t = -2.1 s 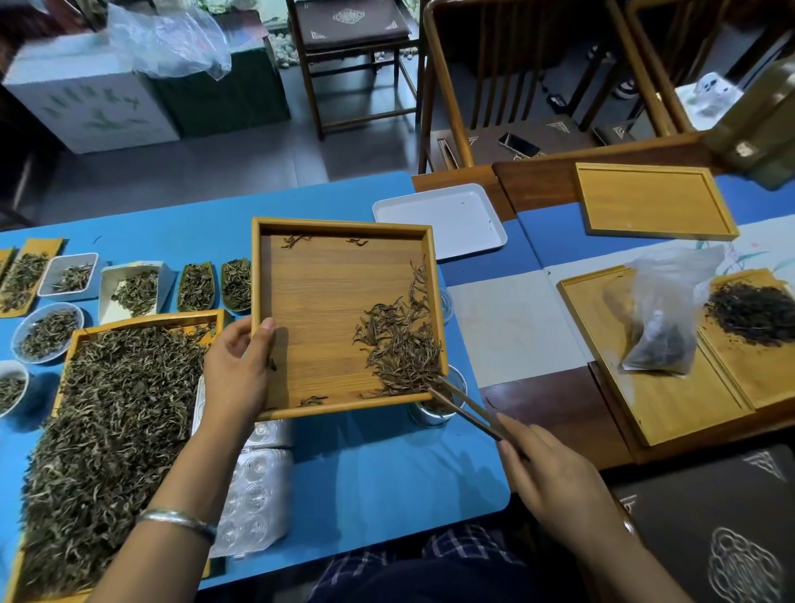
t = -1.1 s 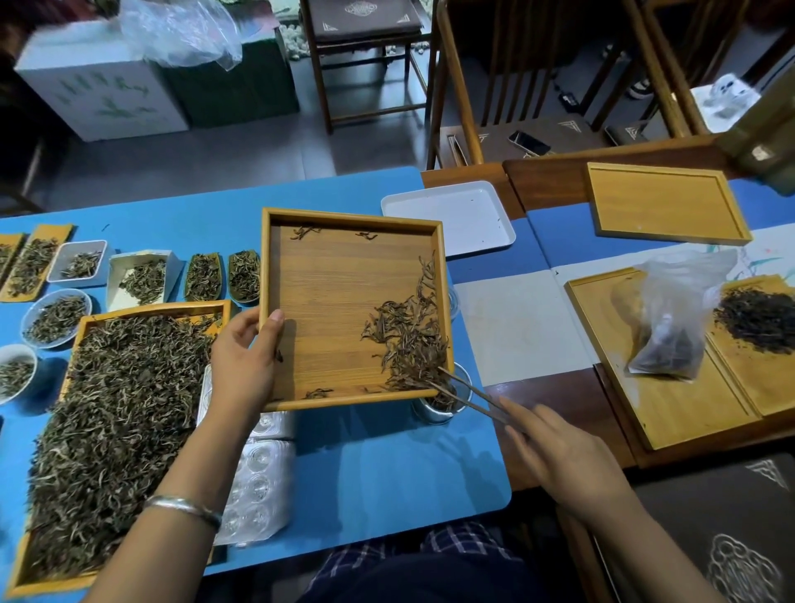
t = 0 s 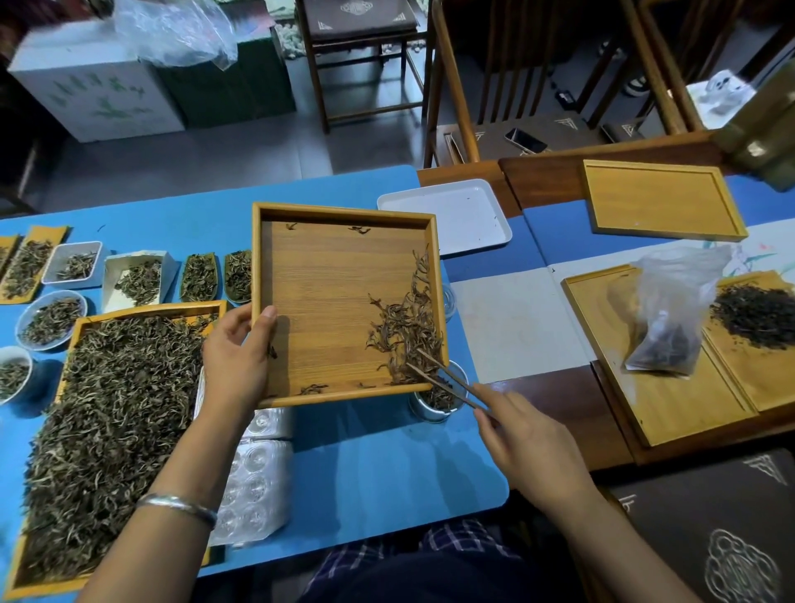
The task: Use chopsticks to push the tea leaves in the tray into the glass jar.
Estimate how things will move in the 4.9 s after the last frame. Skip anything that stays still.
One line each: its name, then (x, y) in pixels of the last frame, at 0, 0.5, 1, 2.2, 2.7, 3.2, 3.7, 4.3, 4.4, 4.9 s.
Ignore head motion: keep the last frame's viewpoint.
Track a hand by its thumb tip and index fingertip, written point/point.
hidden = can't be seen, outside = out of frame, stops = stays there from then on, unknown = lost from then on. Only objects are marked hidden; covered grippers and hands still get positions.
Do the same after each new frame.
wooden chopstick-like tongs: (452, 382) (483, 408) (429, 318) (479, 405) (424, 368) (470, 400) (482, 410) (435, 362) (435, 363) (457, 394)
small bunch of dried tea leaves: (407, 333) (408, 337) (409, 343) (409, 357) (410, 360) (419, 363) (422, 362) (421, 370) (421, 372) (426, 382)
right hand: (476, 414)/(469, 382) (510, 453)/(504, 424) (446, 347)/(451, 320) (508, 449)/(505, 420) (456, 407)/(454, 375) (501, 445)/(496, 410) (513, 448)/(509, 420) (460, 395)/(458, 364) (459, 395)/(457, 365) (493, 426)/(490, 400)

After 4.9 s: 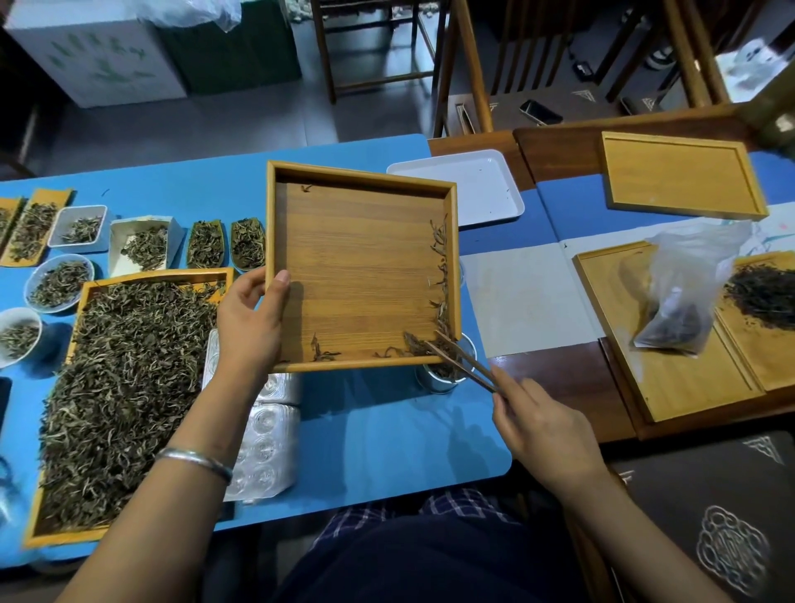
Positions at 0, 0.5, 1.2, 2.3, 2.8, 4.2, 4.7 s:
square wooden tray: (363, 267) (363, 267) (365, 263) (367, 248) (372, 254) (384, 258) (384, 254)
wooden chopstick-like tongs: (466, 363) (488, 382) (448, 333) (360, 321) (340, 339) (479, 227) (470, 297)
small bunch of dried tea leaves: (435, 351) (437, 350) (441, 359) (371, 337) hidden (445, 353) (447, 352)
left hand: (282, 270)/(283, 271) (284, 271)/(283, 272) (284, 265)/(285, 266) (285, 251)/(288, 251) (283, 259)/(291, 260) (298, 256)/(303, 251) (299, 253)/(304, 245)
right hand: (501, 395)/(498, 370) (523, 416)/(517, 388) (472, 365)/(468, 338) (401, 333)/(386, 308) (382, 338)/(362, 315) (493, 260)/(503, 234) (496, 375)/(502, 330)

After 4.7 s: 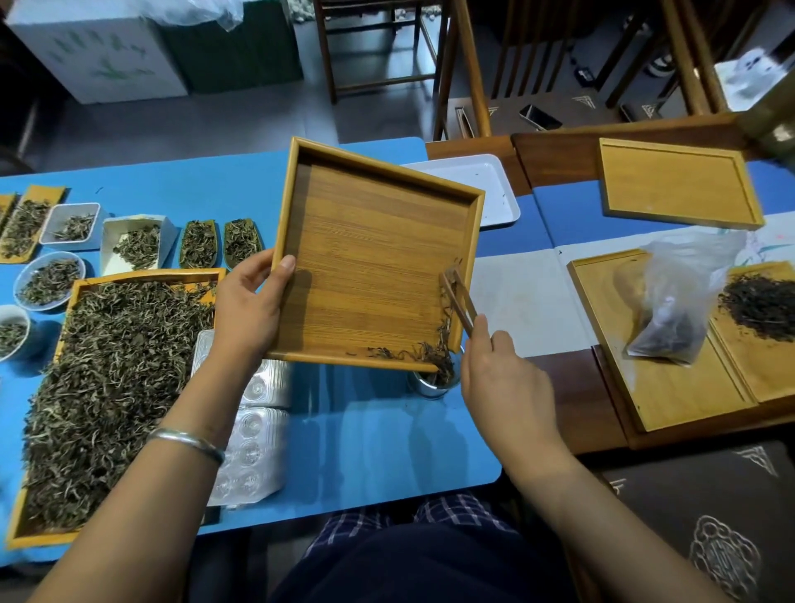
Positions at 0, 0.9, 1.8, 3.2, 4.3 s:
square wooden tray: (374, 259) (376, 258) (382, 257) (378, 261) (419, 284)
wooden chopstick-like tongs: (461, 303) (463, 314) (369, 359) (505, 355) (568, 255)
left hand: (288, 256)/(293, 248) (291, 257)/(295, 246) (295, 258)/(298, 249) (290, 260)/(296, 250) (334, 286)/(344, 293)
right hand: (485, 382)/(492, 337) (487, 369)/(493, 348) (394, 370)/(397, 357) (530, 367)/(519, 345) (521, 287)/(529, 303)

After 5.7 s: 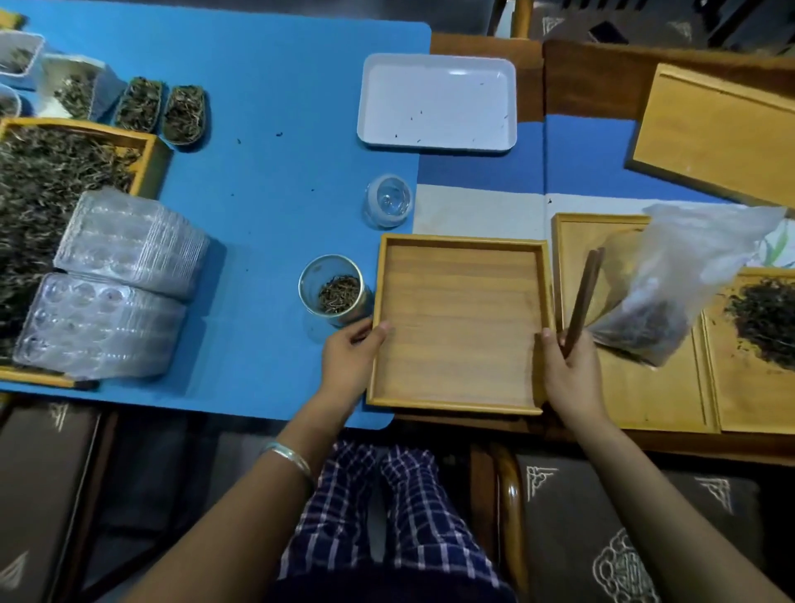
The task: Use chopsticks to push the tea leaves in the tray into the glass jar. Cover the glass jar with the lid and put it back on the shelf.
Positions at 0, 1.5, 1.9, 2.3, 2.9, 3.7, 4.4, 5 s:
wooden chopstick-like tongs: (583, 302) (401, 271) (276, 239) (281, 247) (277, 233) (299, 240) (298, 235) (307, 232)
clear glass jar: (335, 292) (322, 273) (263, 231) (291, 252) (285, 239) (293, 243) (296, 233) (309, 232)
small bunch of dried tea leaves: (338, 295) (328, 280) (247, 226) (277, 247) (267, 233) (280, 241) (286, 233) (297, 230)
left hand: (385, 323)/(383, 320) (354, 298)/(317, 246) (278, 258)/(256, 190) (300, 281)/(283, 214) (287, 267)/(271, 201) (295, 274)/(288, 201) (309, 267)/(295, 191) (326, 266)/(307, 193)
right hand: (547, 329)/(551, 342) (415, 296)/(413, 290) (287, 259)/(303, 253) (312, 253)/(306, 258) (299, 238)/(312, 245) (304, 244)/(322, 246) (301, 237)/(322, 236) (331, 242)/(329, 238)

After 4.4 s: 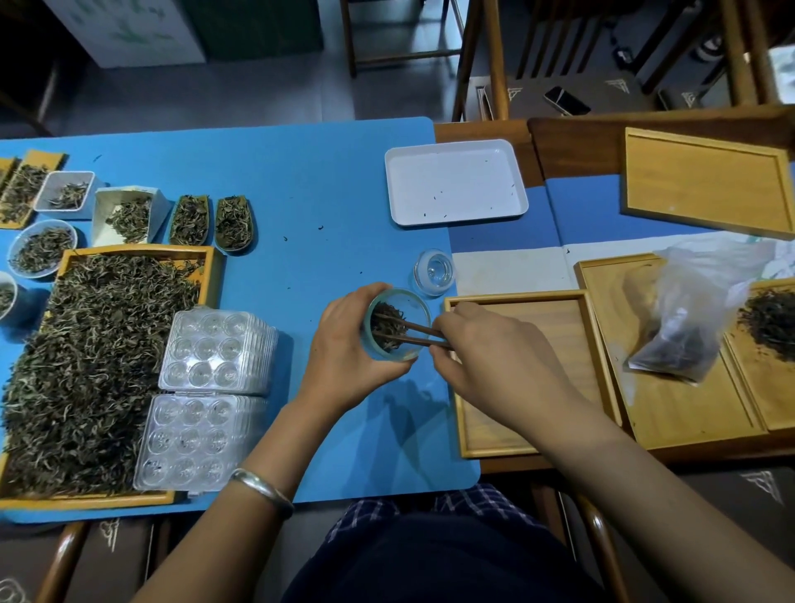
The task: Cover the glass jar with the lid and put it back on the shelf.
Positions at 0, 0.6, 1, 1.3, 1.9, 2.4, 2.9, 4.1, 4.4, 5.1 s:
wooden chopstick-like tongs: (420, 334) (438, 328) (440, 331) (442, 337) (447, 341) (444, 345) (443, 340) (521, 298) (535, 307) (521, 319)
small bunch of dried tea leaves: (386, 327) (397, 323) (402, 321) (400, 324) (394, 325) (400, 329) (398, 327) (402, 318) (406, 323) (395, 332)
left hand: (414, 355)/(392, 292) (424, 350)/(402, 291) (428, 348)/(406, 289) (426, 349)/(404, 291) (419, 350)/(400, 290) (427, 355)/(407, 296) (426, 353)/(403, 292) (434, 340)/(397, 290) (436, 345)/(400, 296) (423, 353)/(387, 304)
right hand: (428, 337)/(435, 330) (449, 336)/(455, 336) (447, 338)/(463, 338) (456, 334)/(464, 337) (452, 335)/(462, 338) (448, 340)/(458, 339) (446, 338)/(452, 331) (519, 331)/(522, 315) (533, 333)/(540, 324) (481, 277)/(508, 254)

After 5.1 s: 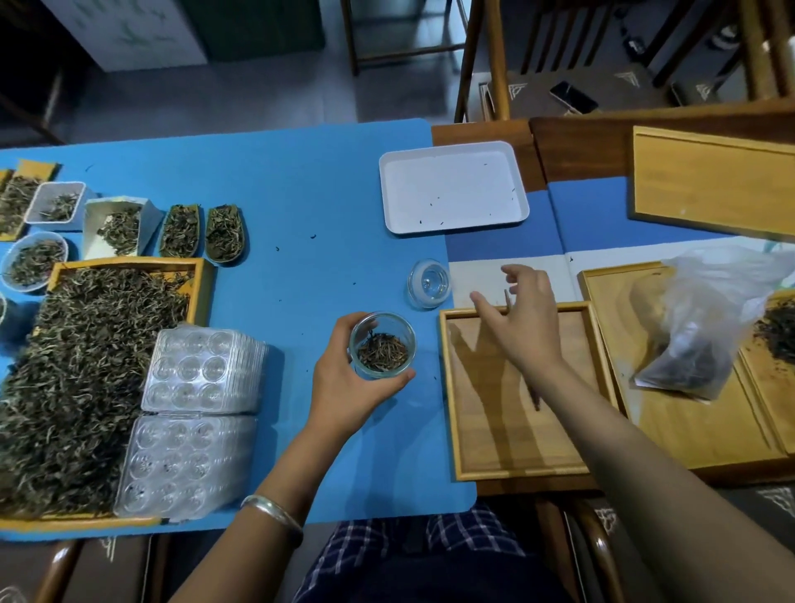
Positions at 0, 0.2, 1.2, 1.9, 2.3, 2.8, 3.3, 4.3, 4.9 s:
clear glass jar: (381, 347) (360, 343) (349, 340) (380, 345) (378, 358) (386, 352) (408, 391) (308, 380) outside
round glass lid: (429, 283) (424, 283) (454, 285) (440, 287) (379, 344) (386, 329) (418, 353) (290, 339) hidden
small bunch of dried tea leaves: (383, 352) (362, 349) (352, 346) (381, 351) (386, 370) (393, 398) (402, 432) (328, 423) outside
left hand: (412, 374)/(375, 322) (393, 370)/(354, 321) (383, 362)/(342, 318) (411, 369)/(372, 323) (402, 365)/(381, 323) (410, 365)/(392, 315) (438, 398)/(436, 341) (341, 378)/(289, 322) unknown
right hand: (476, 292)/(505, 267) (404, 283)/(436, 245) (433, 297)/(458, 274) (412, 295)/(437, 265) (356, 375)/(369, 311) (358, 351)/(358, 302) (401, 383)/(374, 336) (307, 436)/(305, 359) outside

